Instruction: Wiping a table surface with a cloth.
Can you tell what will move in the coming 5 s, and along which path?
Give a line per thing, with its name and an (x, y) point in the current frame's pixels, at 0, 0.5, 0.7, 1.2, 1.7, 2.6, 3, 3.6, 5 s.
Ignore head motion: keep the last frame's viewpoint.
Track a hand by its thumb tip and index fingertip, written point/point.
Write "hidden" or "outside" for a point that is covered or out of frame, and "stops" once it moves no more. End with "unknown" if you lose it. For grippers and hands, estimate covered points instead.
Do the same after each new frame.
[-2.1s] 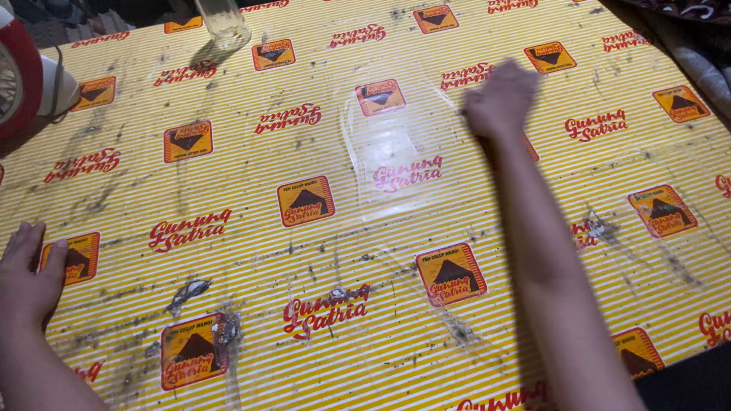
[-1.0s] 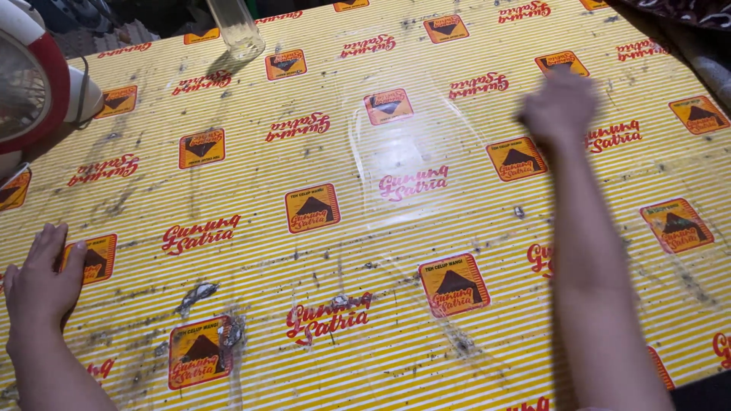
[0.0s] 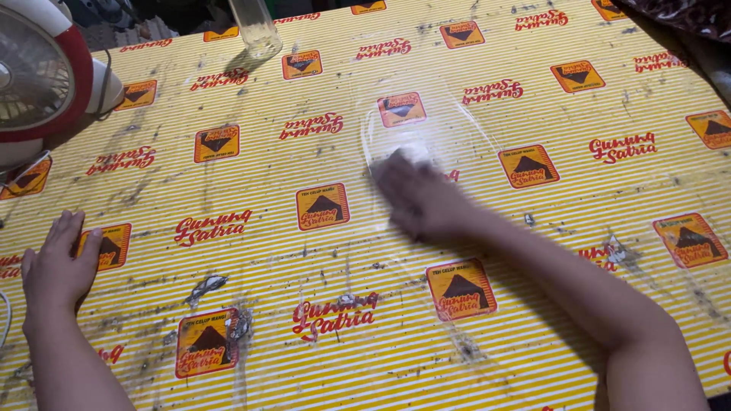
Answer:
grey-brown folded cloth: (400, 185) (344, 275) (327, 299) (403, 183) (342, 249) (327, 349) (446, 130) (325, 331) (426, 149)
right hand: (394, 222)/(381, 176) (359, 329)/(318, 272) (351, 344)/(322, 307) (391, 223)/(382, 173) (359, 296)/(323, 245) (372, 398)/(319, 374) (420, 158)/(423, 116) (360, 377)/(308, 338) (403, 178)/(414, 137)

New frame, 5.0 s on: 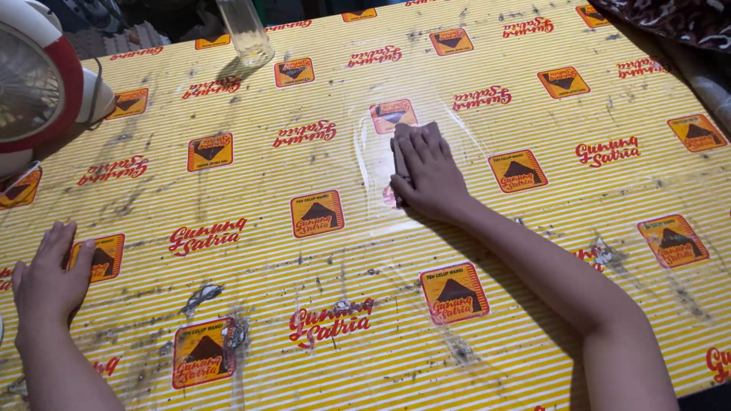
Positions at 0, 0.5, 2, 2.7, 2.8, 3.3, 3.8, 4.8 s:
grey-brown folded cloth: (415, 151) (323, 262) (415, 142) (370, 167) (401, 145) (299, 383) (408, 135) (317, 286)
right hand: (393, 180)/(403, 139) (341, 308)/(308, 265) (394, 169)/(402, 131) (366, 204)/(352, 162) (384, 183)/(382, 143) outside (388, 167)/(392, 126) (343, 339)/(300, 299)

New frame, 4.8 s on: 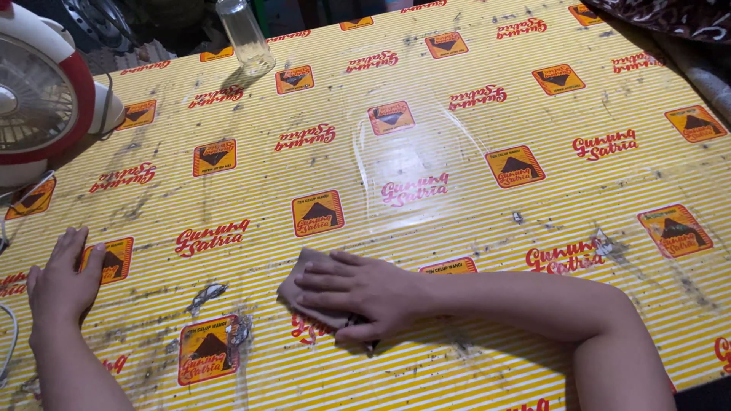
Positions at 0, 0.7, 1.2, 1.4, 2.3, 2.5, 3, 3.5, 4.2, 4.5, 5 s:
grey-brown folded cloth: (316, 289) (361, 195) (326, 266) (388, 152) (328, 224) (350, 188) (306, 332) (363, 164) (298, 375) (321, 252) (394, 147)
right hand: (343, 341)/(300, 302) (360, 231)/(343, 193) (348, 304)/(332, 286) (381, 188)/(370, 147) (338, 266)/(314, 225) (349, 227)/(336, 185) (342, 388)/(295, 345) (356, 189)/(340, 159) outside/(300, 401) (338, 295)/(300, 247) (378, 176)/(389, 139)

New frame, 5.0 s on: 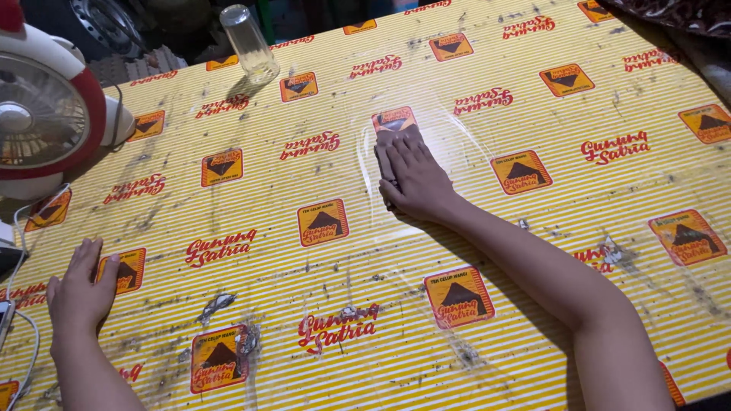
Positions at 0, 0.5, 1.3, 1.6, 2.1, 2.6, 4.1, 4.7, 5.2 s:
grey-brown folded cloth: (397, 154) (398, 153) (307, 317) (314, 317) (373, 175) (432, 135) (528, 109) (462, 133) (346, 221)
right hand: (382, 184)/(393, 146) (381, 183)/(391, 146) (333, 368)/(296, 327) (344, 368)/(304, 326) (369, 212)/(361, 168) (412, 159)/(421, 122) (500, 120)/(512, 86) (444, 145)/(446, 117) (355, 253)/(324, 221)

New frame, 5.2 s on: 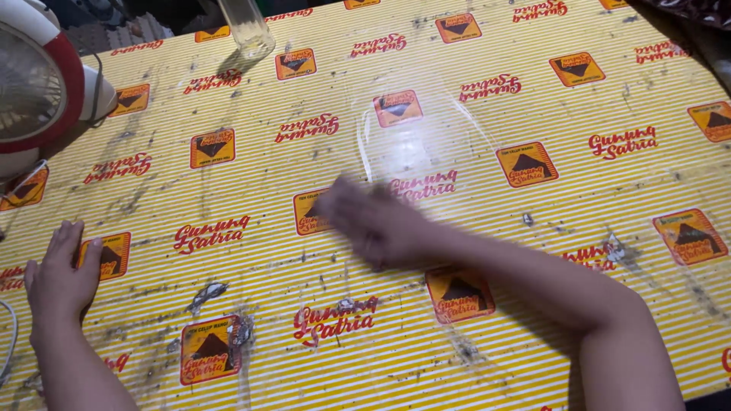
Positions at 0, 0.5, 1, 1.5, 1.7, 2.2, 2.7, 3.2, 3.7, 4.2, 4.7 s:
grey-brown folded cloth: (347, 209) (536, 99) (301, 384) (490, 101) (518, 98) (292, 389) (493, 99) (363, 189) (317, 240) (492, 100) outside
right hand: (356, 241)/(325, 208) (501, 104)/(525, 78) outside/(298, 401) (464, 113)/(475, 75) (486, 108)/(509, 78) outside/(291, 404) (466, 112)/(482, 78) (359, 222)/(344, 183) (338, 283)/(301, 246) (464, 119)/(478, 84) outside

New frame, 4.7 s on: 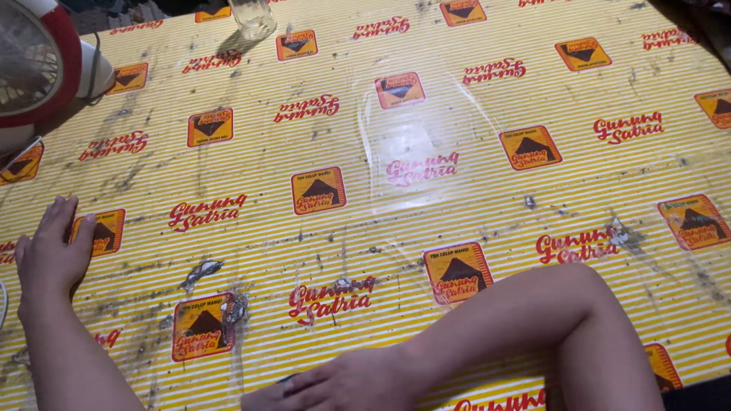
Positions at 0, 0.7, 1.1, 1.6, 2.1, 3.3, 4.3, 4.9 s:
grey-brown folded cloth: (272, 400) (448, 103) (261, 377) (543, 81) (553, 84) (664, 112) (326, 170) (418, 190)
left hand: (93, 217)/(72, 196) (97, 218)/(76, 197) (94, 216)/(73, 194) (100, 215)/(80, 193) (104, 216)/(86, 198) (107, 218)/(88, 200) (101, 220)/(79, 197) (92, 221)/(74, 202)
right hand: outside (426, 126)/(428, 85) outside/(257, 398) (510, 92)/(532, 55) (516, 93)/(543, 75) (625, 116)/(665, 96) (335, 210)/(308, 176) (421, 237)/(399, 182)

